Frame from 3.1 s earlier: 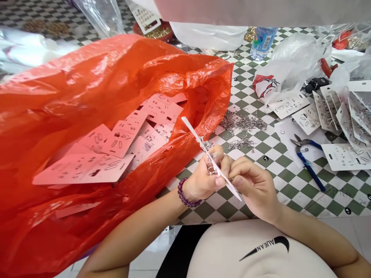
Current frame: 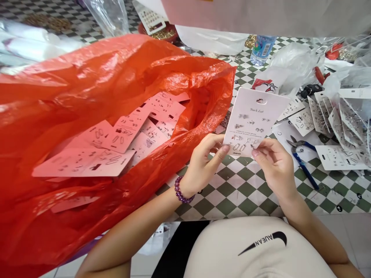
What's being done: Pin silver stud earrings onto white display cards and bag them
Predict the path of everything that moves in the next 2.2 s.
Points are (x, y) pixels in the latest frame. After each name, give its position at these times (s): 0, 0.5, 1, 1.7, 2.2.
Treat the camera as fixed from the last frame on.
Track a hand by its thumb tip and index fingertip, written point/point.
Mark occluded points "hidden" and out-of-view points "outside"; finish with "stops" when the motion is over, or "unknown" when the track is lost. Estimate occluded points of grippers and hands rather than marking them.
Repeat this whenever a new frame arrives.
white earring display card: (253, 124) (217, 113) (205, 108) (208, 110) (202, 121)
left hand: (228, 148)/(234, 139) (215, 131)/(219, 129) (211, 127)/(212, 124) (212, 130)/(213, 124) (220, 137)/(222, 127)
right hand: (254, 150)/(254, 144) (257, 153)/(253, 146) (255, 119)/(252, 121) (246, 121)/(246, 124) (245, 121)/(245, 126)

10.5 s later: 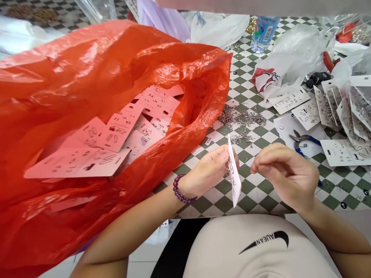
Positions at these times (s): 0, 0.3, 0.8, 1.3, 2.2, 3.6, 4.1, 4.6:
white earring display card: (234, 171) (227, 183) (230, 192) (233, 194) (242, 191) (369, 116) (369, 124) (369, 124)
white earring display card: (158, 103) (158, 103) (158, 103) (158, 103) (158, 103) (158, 103) (158, 106) (139, 75)
left hand: (233, 155)/(229, 163) (233, 177)/(230, 173) (235, 162)/(230, 174) (236, 164)/(229, 174) (239, 165)/(233, 174) (222, 154)/(226, 142) (170, 118)/(163, 108) (138, 95)/(133, 98)
right hand: (257, 169)/(258, 167) (251, 165)/(250, 164) (246, 170)/(266, 164) (246, 170)/(267, 166) (245, 174)/(260, 179) outside unknown

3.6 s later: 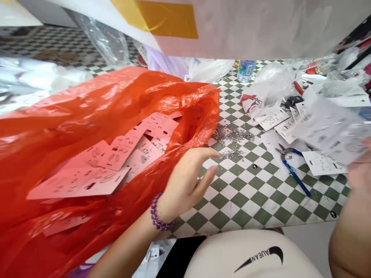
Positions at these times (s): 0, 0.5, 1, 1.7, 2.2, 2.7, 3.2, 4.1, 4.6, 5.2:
white earring display card: (159, 126) (159, 127) (149, 108) (210, 171) (221, 140) (217, 136) (198, 127) (216, 137) (219, 136) (220, 137)
left hand: (214, 167)/(217, 157) (169, 137)/(163, 129) (146, 123)/(141, 125) (214, 158)/(216, 153) (178, 131)/(196, 132) (204, 146)/(207, 144) (190, 135)/(196, 130) (213, 158)/(216, 138) (216, 160)/(218, 136) (217, 161)/(219, 137)

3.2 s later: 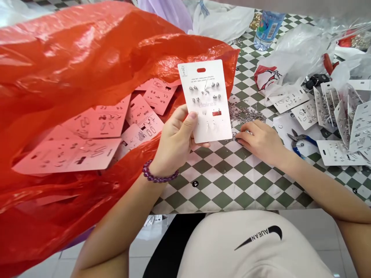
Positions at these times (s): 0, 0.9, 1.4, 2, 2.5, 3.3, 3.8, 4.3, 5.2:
white earring display card: (205, 102) (226, 115) (228, 114) (230, 114) (231, 116) (233, 117) (215, 131) (228, 127) (234, 128)
left hand: (197, 110)/(203, 106) (223, 140)/(226, 117) (227, 143)/(230, 115) (228, 143)/(230, 116) (227, 144)/(230, 117) (223, 140)/(227, 122) (220, 132)/(226, 130) (234, 154)/(233, 127) (232, 151)/(231, 120)
right hand: (239, 136)/(240, 138) (228, 128)/(227, 133) (229, 130)/(225, 134) (230, 132)/(227, 136) (232, 135)/(232, 139) (246, 138)/(243, 140) (234, 152)/(231, 157) (235, 143)/(232, 146) (232, 141)/(226, 142)

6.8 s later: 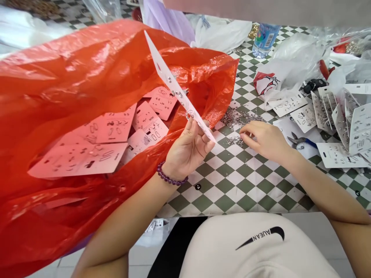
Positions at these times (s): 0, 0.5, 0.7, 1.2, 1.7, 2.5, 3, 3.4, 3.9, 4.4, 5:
white earring display card: (177, 89) (187, 96) (188, 95) (203, 102) (207, 119) hidden hidden hidden (222, 110) (213, 107) (213, 108)
left hand: (199, 121)/(203, 116) (200, 120)/(199, 116) (200, 121)/(199, 118) (209, 127)/(210, 124) (217, 142)/(218, 139) unknown
right hand: (243, 133)/(241, 136) (235, 127)/(232, 127) (236, 125)/(231, 127) (232, 124)/(231, 128) (227, 136)/(229, 135) (223, 153)/(222, 158) (223, 164)/(226, 167) (224, 164)/(229, 170) (248, 104)/(243, 105) (243, 110)/(241, 115) (236, 123)/(236, 130)

